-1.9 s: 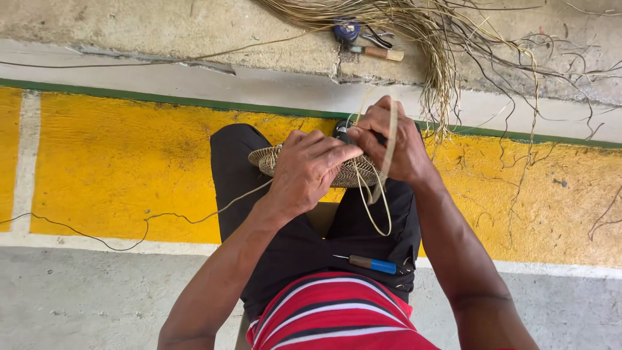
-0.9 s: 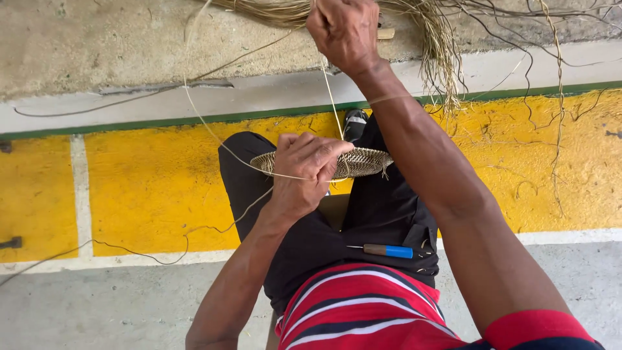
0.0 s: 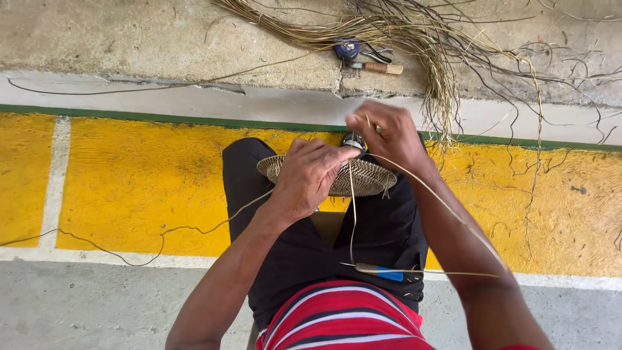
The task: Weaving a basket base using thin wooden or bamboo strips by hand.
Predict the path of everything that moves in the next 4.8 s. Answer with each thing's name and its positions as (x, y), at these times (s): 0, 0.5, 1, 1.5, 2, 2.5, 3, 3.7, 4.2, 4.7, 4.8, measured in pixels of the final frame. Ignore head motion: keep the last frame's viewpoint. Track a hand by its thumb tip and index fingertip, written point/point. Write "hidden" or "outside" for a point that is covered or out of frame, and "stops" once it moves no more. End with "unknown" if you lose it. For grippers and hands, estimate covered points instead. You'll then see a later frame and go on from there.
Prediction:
round woven basket base: (328, 175) (329, 174) (329, 174) (327, 174) (323, 180) (323, 180) (324, 182) (332, 190) (332, 185) (327, 186) (326, 187)
thin pale weaving strip: (428, 190) (418, 203) (405, 221) (375, 225) (377, 209) (379, 168) (365, 214) (369, 250) (375, 236) (367, 241) (367, 242)
left hand: (344, 162)/(358, 148) (343, 161)/(360, 142) (342, 156)/(354, 134) (342, 154)/(353, 133) (339, 176)/(335, 166) (334, 179)/(331, 169) (313, 192)/(317, 173) (325, 202)/(322, 188) (340, 193)/(339, 183) (345, 189)/(340, 178) (346, 190)/(342, 180)

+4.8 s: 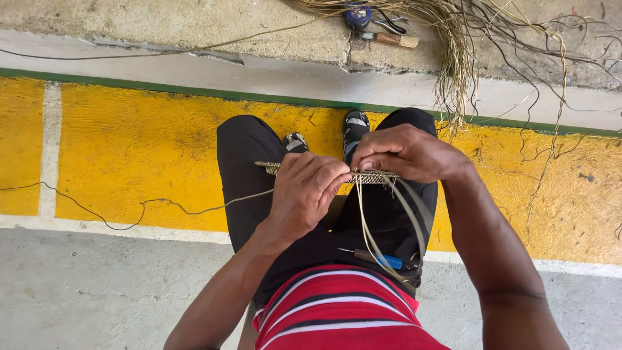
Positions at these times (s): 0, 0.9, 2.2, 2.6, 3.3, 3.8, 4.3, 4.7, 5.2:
round woven basket base: (328, 174) (333, 168) (340, 167) (334, 163) (343, 162) (342, 161) (334, 164) stops
thin pale weaving strip: (369, 233) (384, 174) (373, 193) (380, 203) (406, 189) (357, 160) (375, 231) (381, 247) (391, 273)
left hand: (350, 178)/(346, 168) (356, 158)/(356, 150) (350, 164)/(370, 151) (352, 163)/(370, 149) (355, 157)/(375, 145) (353, 152)/(367, 135) (347, 160)/(364, 145) (346, 154)/(366, 137) (346, 147)/(353, 123)
right hand: (362, 167)/(355, 167) (373, 125)/(377, 137) (362, 99)/(365, 108) (363, 130)/(361, 133) (362, 104)/(375, 119) (368, 63)/(380, 89) (356, 115)/(347, 111) unknown

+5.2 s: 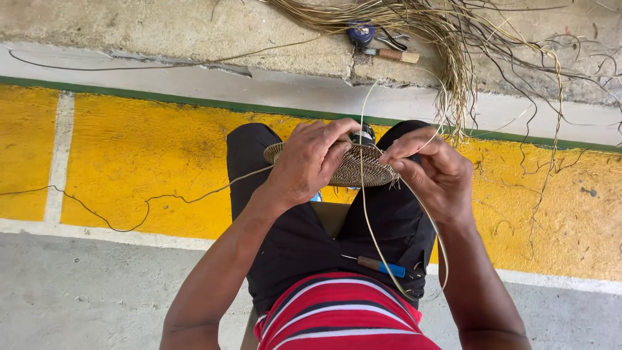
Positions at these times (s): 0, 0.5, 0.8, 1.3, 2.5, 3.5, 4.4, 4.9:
thin pale weaving strip: (389, 267) (419, 274) (418, 260) (326, 223) (364, 195) (383, 247) (378, 212) (394, 202)
left hand: (347, 149)/(354, 125) (349, 153)/(355, 133) (355, 154)/(351, 138) (346, 151)/(346, 140) (350, 195)/(350, 183) (347, 168)/(376, 151) (351, 171)/(375, 154) (346, 172)/(372, 155)
right hand: (391, 161)/(397, 152) (394, 147)/(399, 140) (390, 149)/(398, 143) (358, 157)/(363, 149) (369, 92)/(366, 95) (395, 172)/(400, 161) (366, 131)/(365, 132) (365, 147)/(359, 141)

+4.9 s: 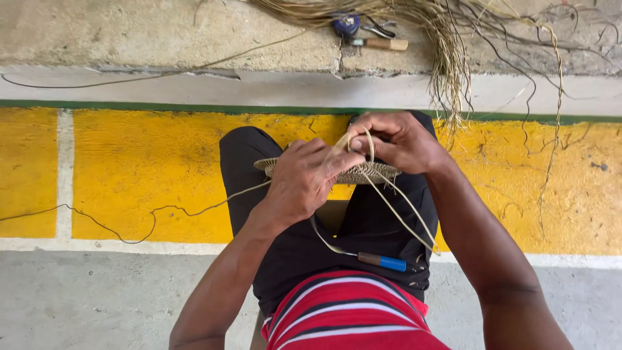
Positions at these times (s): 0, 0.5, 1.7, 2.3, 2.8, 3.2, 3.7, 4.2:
thin pale weaving strip: (389, 199) (368, 192) (385, 218) (433, 251) (372, 245) (372, 210) (373, 214) (402, 191)
left hand: (337, 174)/(361, 155) (341, 170)/(358, 156) (351, 166)/(348, 159) (346, 167)/(350, 153) (343, 171)/(357, 158) (349, 168)/(362, 156) (350, 159)/(358, 148) (348, 156)/(339, 138)
right hand: (356, 146)/(349, 140) (355, 111)/(345, 114) (356, 144)/(364, 152) (386, 109)/(397, 135) (352, 101)/(351, 109) outside (408, 38)/(403, 24) (386, 90)/(384, 69)

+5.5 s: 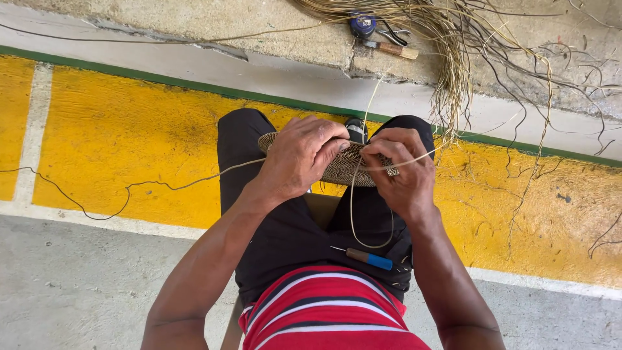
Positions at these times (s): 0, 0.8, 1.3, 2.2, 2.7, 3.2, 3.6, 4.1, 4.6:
round woven basket base: (332, 159) (340, 139) (337, 161) (345, 149) (351, 154) (348, 154) (344, 157) (341, 151) (337, 153)
thin pale weaving strip: (374, 243) (386, 127) (387, 221) (371, 153) (370, 152) (438, 160) (436, 158) (435, 153) (430, 152)
blue-handled awl: (367, 258) (367, 258) (367, 258) (387, 200) (383, 189) (381, 191) (379, 192) (378, 186) (371, 191)
left hand: (348, 146)/(344, 137) (357, 97)/(351, 101) (355, 150)/(363, 135) (354, 154)/(348, 137) (355, 161)/(351, 148) (356, 168)/(345, 156) (355, 172)/(345, 158) (355, 169)/(345, 154) (355, 169)/(344, 153)
right hand: (365, 155)/(371, 146) (411, 132)/(410, 128) (366, 170)/(372, 158) (373, 204)/(376, 173) (383, 193)/(372, 166) (383, 198)/(368, 172) (381, 200)/(368, 173) (376, 193)/(365, 166) (367, 191)/(359, 167)

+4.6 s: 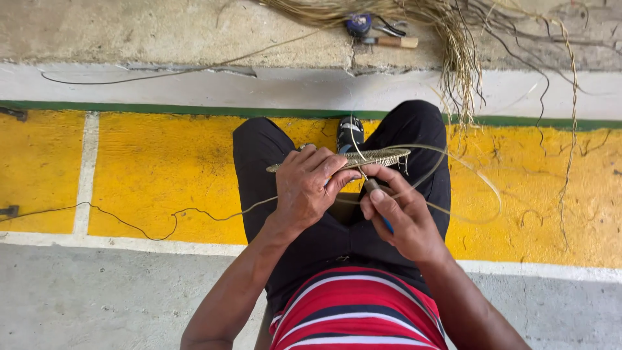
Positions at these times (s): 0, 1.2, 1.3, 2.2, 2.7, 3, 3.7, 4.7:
thin pale weaving strip: (432, 149) (427, 141) (426, 137) (395, 174) (400, 180) (394, 174) (389, 163) (386, 159)
blue-handled awl: (376, 195) (368, 190) (365, 188) (362, 188) (362, 189) (360, 187) (358, 190) (351, 188)
left hand: (358, 174)/(345, 160) (352, 175)/(343, 158) (352, 174)/(343, 156) (341, 171)/(334, 152) (343, 172)/(336, 156) (342, 172)/(337, 156) (340, 171)/(336, 143) (335, 172)/(338, 143)
right hand: (374, 195)/(365, 172) (365, 197)/(363, 168) (368, 194)/(360, 168) (360, 197)/(354, 166) (360, 198)/(356, 168) (365, 191)/(354, 169) (362, 194)/(353, 163) (350, 194)/(342, 166)

